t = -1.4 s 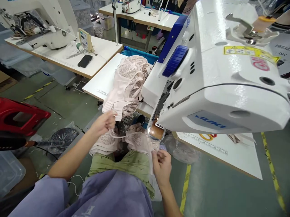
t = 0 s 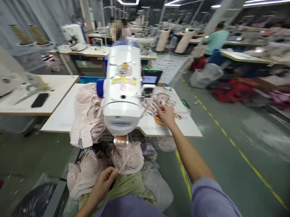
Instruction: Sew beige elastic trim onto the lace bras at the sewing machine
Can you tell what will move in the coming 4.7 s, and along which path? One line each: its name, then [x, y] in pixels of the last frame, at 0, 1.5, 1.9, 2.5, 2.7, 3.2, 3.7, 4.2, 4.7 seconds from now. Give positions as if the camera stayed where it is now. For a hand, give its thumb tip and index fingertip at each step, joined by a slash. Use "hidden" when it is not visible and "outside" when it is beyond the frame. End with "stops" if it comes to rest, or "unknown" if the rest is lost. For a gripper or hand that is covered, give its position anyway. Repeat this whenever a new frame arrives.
beige lace bra: [128, 159] [114, 179] [110, 182] [109, 172] [121, 163] [128, 158] stops
beige elastic strap: [159, 108] hidden hidden [156, 133] [142, 159] [129, 166] [128, 163] [127, 166] [129, 170]
left hand: [117, 169]/[116, 177] [126, 184]/[125, 184] [122, 185]/[122, 186] [115, 178]/[117, 186] [120, 170]/[121, 177] [127, 167]/[127, 172] [126, 166]/[126, 169] [125, 166]/[125, 170] [127, 170]/[125, 176]

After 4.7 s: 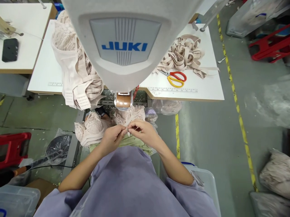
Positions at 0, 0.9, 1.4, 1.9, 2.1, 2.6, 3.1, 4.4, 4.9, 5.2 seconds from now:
beige lace bra: [130, 118] [129, 119] [131, 125] [133, 122] [132, 124] [136, 116] [131, 116] [118, 120] [121, 121] [123, 121]
beige elastic strap: [128, 130] [116, 126] [113, 124] [110, 123] [123, 125] [125, 120] [127, 115] [123, 124] [126, 129] [129, 130]
left hand: [126, 131]/[125, 136] [115, 124]/[113, 128] unknown
right hand: [130, 129]/[128, 131] [139, 120]/[140, 113] [146, 128]/[144, 131] [137, 126]/[137, 125] [129, 126]/[126, 125] [129, 120]/[131, 120] [128, 122]/[125, 122] [126, 125]/[123, 125] [130, 131]/[130, 134] [130, 131]/[131, 134]

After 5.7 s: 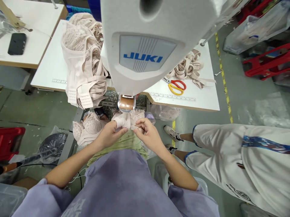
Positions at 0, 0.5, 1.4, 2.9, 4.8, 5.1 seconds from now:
beige lace bra: [126, 121] [127, 121] [123, 121] [117, 106] [113, 105] [114, 107]
beige elastic strap: [132, 127] [132, 127] [135, 126] [129, 103] hidden hidden
left hand: [127, 128]/[123, 133] [131, 130]/[124, 136] [123, 124]/[123, 123] [120, 116]/[127, 105] [126, 115]/[125, 103] [126, 115]/[124, 103]
right hand: [135, 129]/[135, 126] [134, 130]/[133, 128] [131, 126]/[131, 128] [131, 102]/[129, 103] unknown

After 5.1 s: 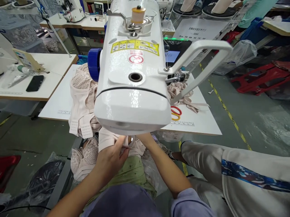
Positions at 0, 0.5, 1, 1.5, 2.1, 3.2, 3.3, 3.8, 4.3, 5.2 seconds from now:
beige lace bra: [113, 140] [116, 142] [113, 143] [120, 148] [135, 157] [131, 151] [132, 150] [123, 154] stops
red and yellow scissors: [175, 113] [175, 113] [175, 113] [175, 113] [175, 113] [175, 113] [173, 112] [161, 158] [129, 173] [126, 174]
left hand: [125, 148]/[124, 135] [126, 150]/[125, 133] [124, 152]/[122, 134] [132, 163]/[126, 145] [135, 182]/[139, 172] [121, 152]/[118, 160] [119, 152]/[116, 160] [114, 154]/[114, 161] [116, 158]/[116, 165] [114, 156]/[114, 163]

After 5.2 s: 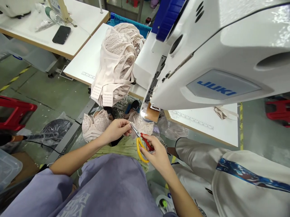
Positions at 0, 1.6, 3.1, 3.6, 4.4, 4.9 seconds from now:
beige lace bra: [141, 125] [141, 137] [138, 113] [138, 114] [136, 114] [142, 115]
red and yellow scissors: [143, 142] [198, 107] stops
left hand: [133, 126]/[130, 132] [137, 143]/[141, 129] [141, 127]/[146, 115] [141, 126]/[146, 114] [141, 127]/[144, 112] [146, 128]/[152, 112]
right hand: [142, 147]/[142, 137] [156, 134]/[151, 136] [160, 102]/[157, 98] unknown

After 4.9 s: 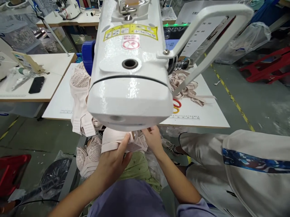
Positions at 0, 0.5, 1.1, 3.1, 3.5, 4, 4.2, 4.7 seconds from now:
beige lace bra: [120, 140] [122, 139] [137, 156] [149, 144] [121, 149] [111, 179] [142, 200] [143, 162]
right hand: [140, 124]/[139, 123] [138, 131]/[137, 127] [144, 160]/[140, 158] [202, 146]/[199, 147] [133, 156]/[133, 148] [104, 187]/[115, 184] [136, 194]/[136, 198] [181, 79]/[184, 81]

